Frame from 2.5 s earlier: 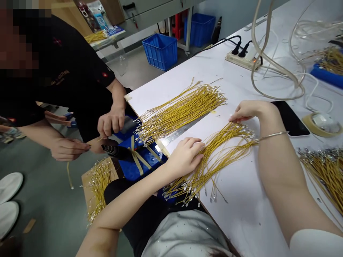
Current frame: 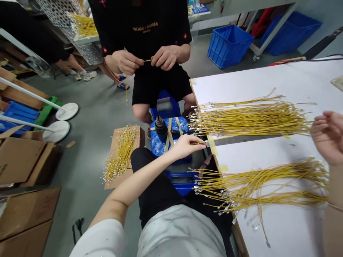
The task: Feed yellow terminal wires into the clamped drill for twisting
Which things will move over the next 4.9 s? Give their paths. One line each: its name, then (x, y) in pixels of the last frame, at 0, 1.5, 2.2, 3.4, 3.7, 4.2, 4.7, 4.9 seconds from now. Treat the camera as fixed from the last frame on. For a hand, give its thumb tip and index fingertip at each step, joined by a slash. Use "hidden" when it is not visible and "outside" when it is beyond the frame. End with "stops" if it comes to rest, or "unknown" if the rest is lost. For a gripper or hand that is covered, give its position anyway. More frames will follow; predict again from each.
yellow terminal wire: (260, 136) (248, 138) stops

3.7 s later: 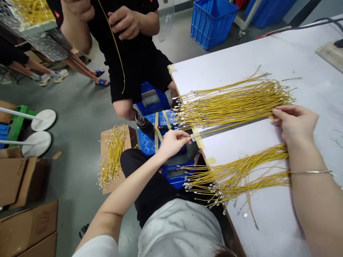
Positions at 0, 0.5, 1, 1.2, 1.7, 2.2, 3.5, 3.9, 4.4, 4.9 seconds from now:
yellow terminal wire: (234, 126) (231, 126) (232, 126) (232, 125) (209, 121) (179, 115) (171, 103) stops
left hand: (191, 138)/(191, 140) (191, 138)/(190, 140) (190, 138)/(189, 140) (188, 137)/(187, 140) (158, 141)/(159, 142) (133, 135)/(134, 136) (129, 117)/(133, 119) (127, 119)/(133, 118) stops
right hand: (271, 112)/(277, 109) (272, 110)/(274, 109) (274, 110)/(277, 108) (277, 110)/(281, 108) (262, 106)/(267, 100) (226, 98)/(228, 92) (210, 93)/(213, 88) (210, 94)/(212, 90) (214, 93)/(210, 91) (214, 89)/(212, 90)

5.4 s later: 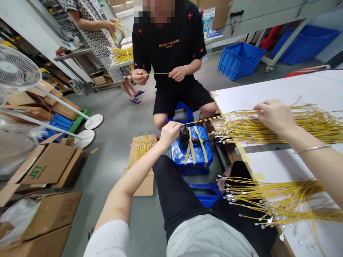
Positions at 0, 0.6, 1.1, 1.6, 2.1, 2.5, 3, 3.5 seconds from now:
yellow terminal wire: (218, 117) (223, 116) (222, 118) (298, 124) (325, 135) (301, 138) hidden hidden
left hand: (180, 125)/(182, 126) (181, 124)/(184, 126) (179, 122)/(182, 125) (219, 131)/(228, 132) (249, 138)/(264, 141) (248, 138)/(260, 139) (281, 164)/(295, 164) (320, 206)/(330, 191)
right hand: (257, 110)/(255, 111) (264, 111)/(262, 114) (262, 113)/(260, 117) unknown

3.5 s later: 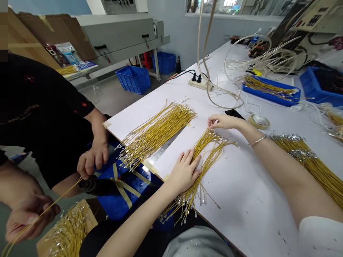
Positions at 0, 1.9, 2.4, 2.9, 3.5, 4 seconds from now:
yellow terminal wire: hidden (275, 95) (273, 104) (189, 128) (170, 144) (172, 143)
left hand: (201, 170)/(200, 155) (212, 161)/(210, 164) (212, 162)/(213, 154) (152, 174)/(154, 179) (143, 174)/(144, 179) (146, 170)/(146, 176)

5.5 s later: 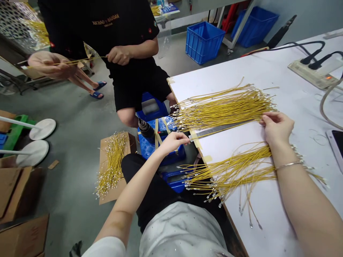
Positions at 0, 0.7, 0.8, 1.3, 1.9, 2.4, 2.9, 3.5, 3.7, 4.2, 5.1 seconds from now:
right hand: (262, 117)/(263, 115) (262, 117)/(262, 115) (262, 117)/(263, 115) (260, 118)/(264, 115) (261, 118)/(261, 116) (261, 117)/(261, 115) (261, 111)/(257, 112) (201, 134)/(204, 136) (199, 135)/(201, 137) stops

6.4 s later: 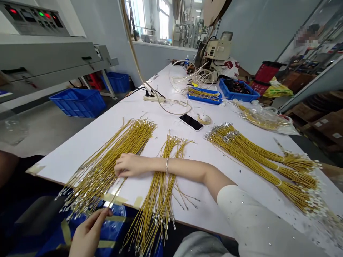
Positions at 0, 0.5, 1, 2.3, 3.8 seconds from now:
yellow terminal wire: (130, 168) (129, 172) (136, 164) (130, 172) (137, 164)
left hand: (108, 210)/(110, 213) (108, 209)/(109, 214) (109, 208)/(110, 219) (107, 210)/(113, 220) (107, 212)/(113, 221)
right hand: (117, 176)/(121, 176) (141, 145)/(142, 143) (152, 136)/(154, 133) (142, 148)/(142, 146) (151, 136)/(154, 133)

